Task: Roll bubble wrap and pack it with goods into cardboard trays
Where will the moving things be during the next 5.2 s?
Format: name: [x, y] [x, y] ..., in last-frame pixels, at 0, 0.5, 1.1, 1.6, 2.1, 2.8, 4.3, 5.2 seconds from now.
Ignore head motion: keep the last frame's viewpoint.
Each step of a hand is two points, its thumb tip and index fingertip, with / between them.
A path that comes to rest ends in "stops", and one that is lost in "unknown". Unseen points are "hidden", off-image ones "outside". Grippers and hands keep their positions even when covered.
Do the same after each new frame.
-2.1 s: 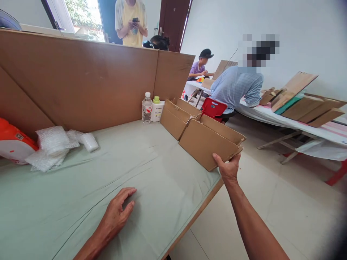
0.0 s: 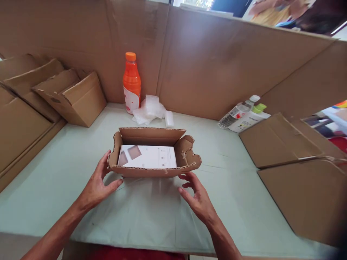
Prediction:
cardboard tray with white box: [152, 157] [148, 134] [148, 131] [153, 130] stops
bubble wrap strip: [169, 118] [176, 119] [185, 120] [188, 179] [160, 186] [161, 180] [177, 175] [173, 186]
left hand: [121, 178]/[111, 155] [133, 148]/[126, 139] [134, 148]/[128, 142] [138, 168]/[131, 152] [157, 172]/[151, 160] [144, 204]/[153, 204] [170, 183]/[177, 175] [160, 203]/[169, 195]
right hand: [180, 187]/[181, 171] [174, 161]/[171, 149] [190, 122]/[186, 122] [200, 173]/[195, 172] [188, 193]/[184, 183] [172, 181]/[168, 170] [172, 210]/[171, 197] [177, 206]/[172, 197]

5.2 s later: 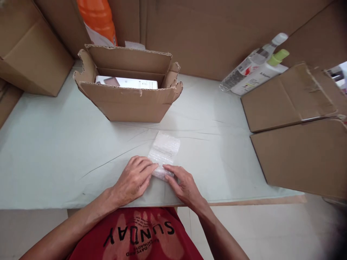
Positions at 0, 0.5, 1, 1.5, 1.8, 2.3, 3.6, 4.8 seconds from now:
cardboard tray with white box: [130, 89] [130, 89] [130, 89] [130, 89] [130, 89] [130, 89] [130, 89] [269, 112]
bubble wrap strip: [163, 155] [161, 158] [161, 153] [156, 167] [157, 157] [174, 69] [165, 89] hidden
left hand: [149, 172]/[158, 164] [149, 170]/[159, 160] [147, 163]/[142, 144] [152, 166]/[144, 144] [142, 153]/[138, 134] [137, 141]/[140, 131] [104, 120]/[87, 104] [243, 108]/[236, 93]
right hand: [167, 173]/[162, 165] [165, 172]/[163, 164] [167, 165]/[165, 158] [164, 174]/[164, 160] [169, 161]/[165, 157] [184, 60]/[178, 63] [180, 107]/[179, 98] [244, 145]/[259, 135]

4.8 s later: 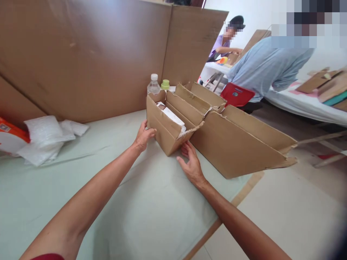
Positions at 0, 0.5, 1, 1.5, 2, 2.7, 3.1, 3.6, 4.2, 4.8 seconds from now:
cardboard tray with white box: [172, 124] [177, 115] [168, 113] stops
cardboard tray with red packets: outside outside outside outside outside [10, 250] [14, 193] [28, 189] outside outside
bubble wrap strip: [46, 131] [46, 131] [46, 131] [46, 131] [46, 131] [46, 131] [46, 131] [43, 125] [99, 148] [104, 159]
left hand: [156, 128]/[149, 118] [166, 129]/[162, 117] [142, 223]/[146, 198] outside outside outside outside outside outside outside
right hand: [178, 155]/[183, 141] [179, 146]/[180, 136] [174, 153]/[173, 149] outside/[95, 259] outside outside/[59, 226] [68, 199]/[62, 187] [51, 132]/[47, 126] [94, 161]/[105, 158] [119, 183]/[111, 178]

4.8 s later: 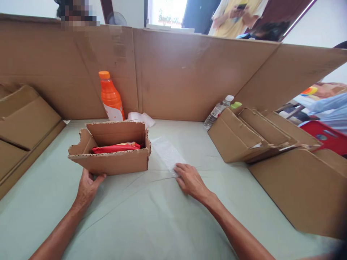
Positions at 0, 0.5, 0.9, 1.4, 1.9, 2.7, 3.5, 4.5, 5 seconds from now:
cardboard tray with red packets: [113, 151] [112, 150] [112, 150] [112, 150] [112, 150] [112, 150] [112, 150] [112, 150] [132, 155]
bubble wrap strip: [169, 154] [165, 160] [166, 188] [165, 189] [161, 202] [158, 210] [150, 207] [101, 140] [127, 145]
left hand: [106, 172]/[97, 163] [101, 187]/[82, 173] [151, 217]/[153, 192] [152, 204]/[155, 185] [153, 223]/[160, 204] [149, 210]/[150, 194] [126, 206]/[122, 182] [73, 176]/[51, 157] [106, 174]/[102, 162]
right hand: [178, 178]/[172, 171] [179, 180]/[171, 176] [169, 209]/[162, 212] [176, 221]/[169, 214] [171, 220]/[163, 214] [167, 223]/[162, 214] [161, 207]/[158, 207] [145, 130]/[141, 126] [155, 167]/[156, 164]

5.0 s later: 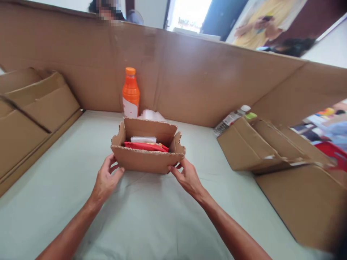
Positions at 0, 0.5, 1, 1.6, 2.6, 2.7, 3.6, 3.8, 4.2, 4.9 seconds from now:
cardboard tray with red packets: [147, 150] [204, 188] [312, 232] [260, 185] stops
cardboard tray with snack bags: hidden hidden hidden hidden outside outside [118, 167] [118, 167] [124, 160] [127, 145]
bubble wrap strip: [143, 140] [199, 174] [294, 209] hidden hidden hidden hidden hidden hidden hidden
left hand: [124, 165]/[118, 153] [168, 186]/[165, 180] [193, 205]/[193, 193] [179, 217]/[183, 209] outside outside [89, 200]/[98, 191] [77, 201]/[49, 182] [107, 182]/[101, 173] [118, 165]/[109, 159]
right hand: [168, 165]/[169, 162] [230, 238]/[240, 194] [295, 254]/outside [284, 256]/[307, 256] [131, 253]/[127, 235] [130, 255]/[126, 236] [167, 214]/[163, 206] [165, 202]/[161, 191] [155, 182]/[152, 167] [155, 129]/[154, 122]

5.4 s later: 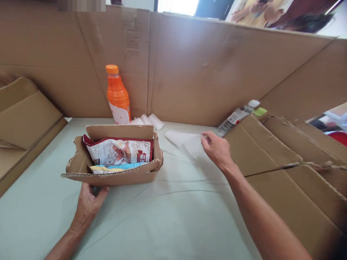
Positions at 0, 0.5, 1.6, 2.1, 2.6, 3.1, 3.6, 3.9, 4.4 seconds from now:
cardboard tray with snack bags: [117, 159] [117, 158] [119, 157] [119, 157] [122, 157] [124, 152] [131, 139] stops
bubble wrap strip: [186, 142] [178, 171] [171, 183] [170, 171] [170, 171] [170, 171] [170, 171] [170, 171] [169, 212]
left hand: [107, 184]/[98, 176] [107, 184]/[97, 174] [106, 185]/[97, 175] [107, 185]/[98, 175] [106, 184]/[99, 174] [109, 177]/[102, 171] [116, 161]/[111, 154] [114, 174]/[105, 157] [126, 219]/[128, 191]
right hand: [203, 140]/[200, 135] [175, 225]/[167, 229] [182, 164]/[179, 165] [180, 136]/[177, 138] [168, 168]/[164, 158] [154, 173]/[152, 160] [154, 162]/[153, 149] [173, 184]/[168, 171] [173, 227]/[164, 224]

